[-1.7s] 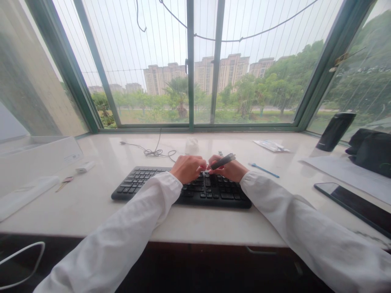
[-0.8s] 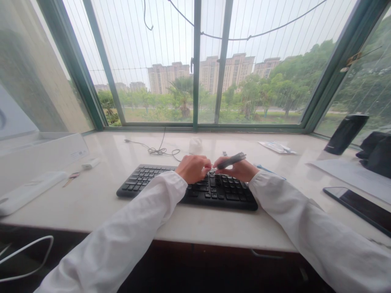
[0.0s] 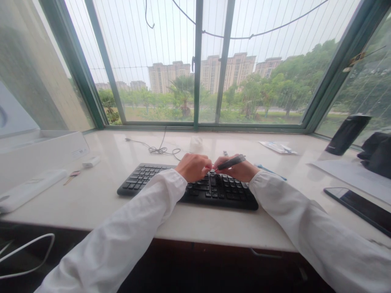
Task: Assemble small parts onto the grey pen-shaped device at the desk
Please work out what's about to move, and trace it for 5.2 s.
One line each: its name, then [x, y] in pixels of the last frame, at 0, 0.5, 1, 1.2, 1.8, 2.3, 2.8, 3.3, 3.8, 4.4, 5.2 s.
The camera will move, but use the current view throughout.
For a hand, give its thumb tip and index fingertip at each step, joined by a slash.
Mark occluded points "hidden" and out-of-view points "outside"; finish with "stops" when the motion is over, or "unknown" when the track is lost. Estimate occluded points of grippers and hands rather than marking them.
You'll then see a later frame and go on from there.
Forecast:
grey pen-shaped tool: [231, 162] [226, 160] [227, 161] [226, 162] [228, 161] [234, 165] [237, 165] [248, 151] [240, 153] [233, 157] [235, 163]
left hand: [208, 168]/[210, 169] [206, 167]/[208, 168] [208, 168]/[208, 168] [208, 168]/[209, 168] [208, 168]/[209, 169] [208, 168]/[208, 170] [207, 167]/[207, 169] [212, 161]/[212, 160] [212, 163]/[213, 163] [213, 170]/[214, 171] [211, 170]/[210, 170]
right hand: [216, 172]/[215, 170] [214, 172]/[213, 169] [215, 172]/[213, 169] [215, 172]/[212, 169] [215, 172]/[214, 169] [220, 169]/[217, 170] [218, 173]/[219, 168] [223, 150]/[226, 165] [217, 160]/[219, 159] [217, 170]/[216, 166] [220, 170]/[218, 168]

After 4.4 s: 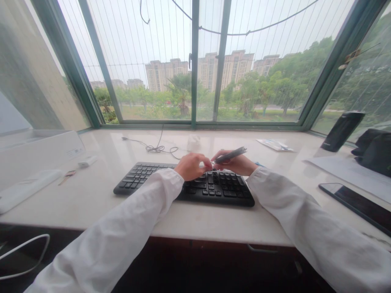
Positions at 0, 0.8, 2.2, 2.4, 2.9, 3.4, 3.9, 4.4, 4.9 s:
grey pen-shaped tool: [230, 155] [232, 160] [232, 164] [233, 163] [226, 157] [218, 149] [214, 147] stops
left hand: [210, 168]/[211, 169] [208, 168]/[207, 168] [209, 168]/[206, 169] [209, 168]/[206, 169] [206, 162]/[204, 163] [203, 163]/[205, 162] [211, 168]/[204, 166] [209, 168]/[205, 167] [210, 169]/[208, 166]
right hand: [214, 167]/[213, 163] [217, 168]/[216, 166] [216, 169]/[215, 165] [215, 168]/[216, 164] [210, 164]/[212, 161] stops

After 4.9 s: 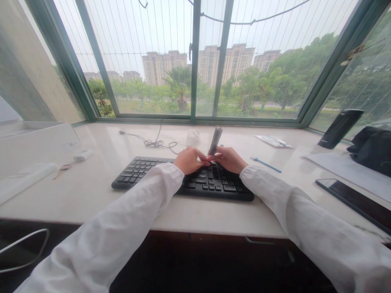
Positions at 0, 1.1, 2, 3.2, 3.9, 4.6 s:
grey pen-shaped tool: [215, 142] [214, 142] [214, 142] [215, 142] [215, 141] [220, 134]
right hand: [209, 158]/[208, 158] [208, 156]/[209, 157] [209, 155]/[209, 157] [209, 154]/[209, 156] [210, 155]/[209, 156] [211, 148]/[214, 151]

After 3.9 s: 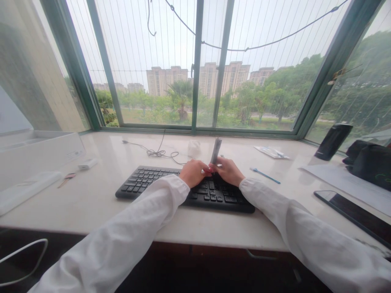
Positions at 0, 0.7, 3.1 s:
grey pen-shaped tool: [216, 152] [221, 146] [225, 134]
left hand: [210, 174]/[211, 172] [212, 171]/[214, 168] [205, 154]/[190, 158]
right hand: [211, 165]/[210, 167] [212, 158]/[214, 161] [230, 150]/[232, 150]

